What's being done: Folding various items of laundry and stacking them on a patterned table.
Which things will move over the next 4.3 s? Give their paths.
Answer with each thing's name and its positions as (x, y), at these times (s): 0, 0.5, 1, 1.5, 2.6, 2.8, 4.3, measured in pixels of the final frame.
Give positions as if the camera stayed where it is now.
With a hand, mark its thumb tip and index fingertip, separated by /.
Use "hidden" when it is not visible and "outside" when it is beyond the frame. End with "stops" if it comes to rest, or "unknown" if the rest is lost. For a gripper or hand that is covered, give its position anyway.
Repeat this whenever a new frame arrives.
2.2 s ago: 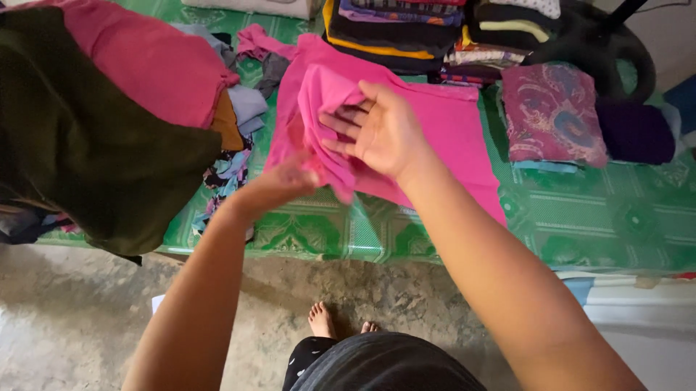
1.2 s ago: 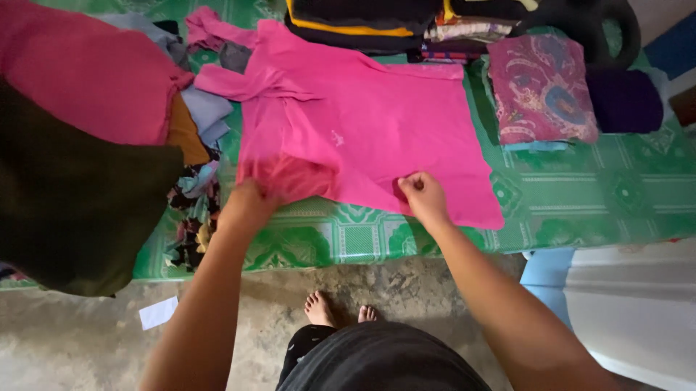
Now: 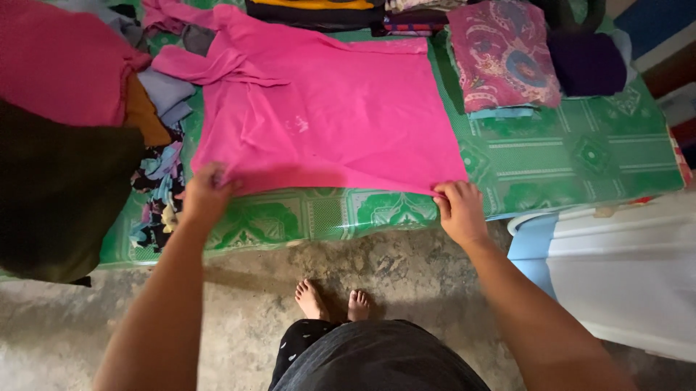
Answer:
bright pink long-sleeved shirt: (326, 114) (315, 110) (321, 77) (321, 86) (329, 114) (322, 115) (307, 97)
left hand: (241, 183)/(234, 176) (257, 173)/(250, 178) (210, 83)/(213, 87) (223, 82)/(226, 87) (235, 182)/(228, 156) (232, 153)/(215, 135) outside
right hand: (436, 196)/(438, 188) (446, 145)/(439, 142) (464, 102)/(458, 104) (423, 83)/(422, 76) (413, 144)/(420, 118) (398, 134)/(399, 113) outside/(287, 0)

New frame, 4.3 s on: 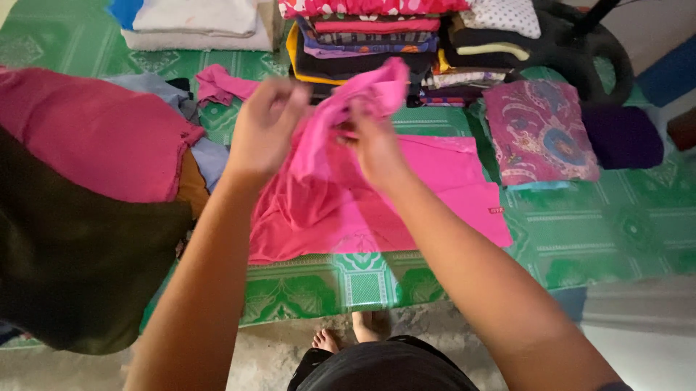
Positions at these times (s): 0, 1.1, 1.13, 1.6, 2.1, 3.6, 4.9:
bright pink long-sleeved shirt: (359, 195) (364, 191) (364, 192) (362, 190) (376, 188) (381, 190) (359, 187)
left hand: (302, 96)/(301, 99) (277, 217)/(285, 212) (275, 217)/(282, 212) (274, 231)/(272, 218) (393, 214)/(392, 202) (386, 242)/(381, 227) (278, 220)/(268, 211)
right hand: (357, 101)/(343, 102) (430, 205)/(427, 211) (430, 203)/(427, 208) (427, 214)/(418, 211) (420, 210)/(416, 213) (515, 216)/(531, 214) (403, 205)/(410, 186)

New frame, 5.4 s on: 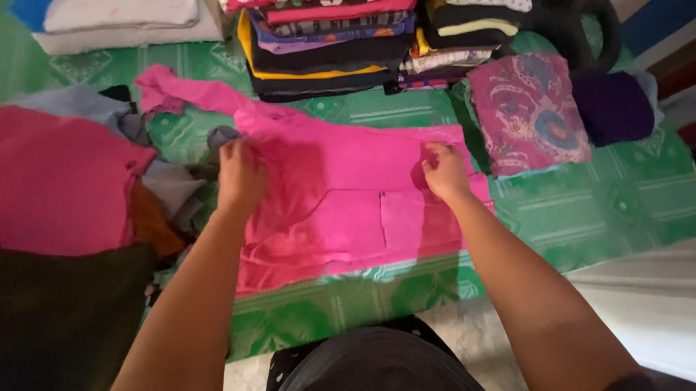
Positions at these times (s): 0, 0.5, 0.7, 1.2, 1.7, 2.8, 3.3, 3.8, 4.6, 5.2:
bright pink long-sleeved shirt: (350, 195) (349, 195) (351, 195) (346, 193) (348, 211) (342, 236) (335, 238) (343, 224) (328, 228) (326, 240)
left hand: (260, 162)/(251, 142) (277, 145)/(242, 133) (272, 132)/(255, 139) (254, 116)/(258, 128) (243, 188)/(248, 188) (256, 272)/(238, 277) (232, 247)/(229, 223) (246, 199)/(228, 178) (218, 164)/(236, 155) (245, 216)/(254, 201)
right hand: (427, 159)/(427, 144) (445, 130)/(444, 129) (454, 117)/(451, 118) (459, 113)/(459, 105) (472, 162)/(473, 156) (456, 215)/(469, 205) (324, 208)/(326, 190) (305, 173)/(312, 161) (281, 126)/(259, 154) (386, 93)/(356, 78)

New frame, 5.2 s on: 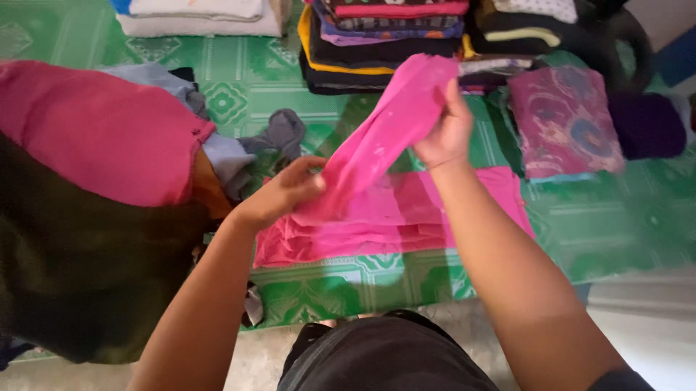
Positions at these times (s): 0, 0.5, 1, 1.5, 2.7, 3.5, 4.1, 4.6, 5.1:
bright pink long-sleeved shirt: (386, 206) (395, 221) (396, 220) (396, 215) (399, 214) (394, 212) (389, 218) (341, 219) (326, 216)
left hand: (319, 175)/(324, 165) (321, 218)/(325, 222) (323, 210)/(320, 199) (381, 243)/(375, 226) (375, 213)/(374, 204) (393, 243)/(402, 222) (423, 173)/(410, 164) (311, 204)/(314, 188) (278, 219)/(259, 192)
right hand: (456, 77)/(428, 64) (564, 148)/(539, 122) (548, 163)/(539, 152) (528, 176)/(517, 166) (451, 214)/(446, 203) (495, 205)/(529, 200) (451, 196)/(458, 166) (363, 204)/(355, 181) (379, 197)/(377, 174)

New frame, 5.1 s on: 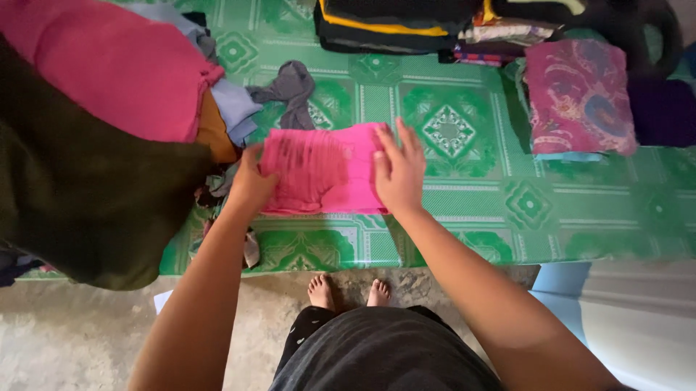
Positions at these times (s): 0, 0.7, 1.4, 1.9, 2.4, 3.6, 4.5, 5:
bright pink long-sleeved shirt: (324, 171) (329, 165) (325, 173) (314, 177) (314, 169) (649, 115) (601, 94) (572, 98)
left hand: (276, 172)/(260, 143) (317, 179)/(313, 150) (305, 177)/(275, 168) (297, 178)/(299, 188) (281, 145)/(288, 139) (638, 95)/(606, 63) (582, 100)/(564, 64) (577, 78)/(575, 54)
right hand: (378, 154)/(378, 129) (349, 168)/(359, 133) (356, 165)/(376, 162) (349, 154)/(347, 167) (348, 134)/(338, 135) outside/(686, 81) (628, 106)/(641, 83) (584, 81)/(590, 57)

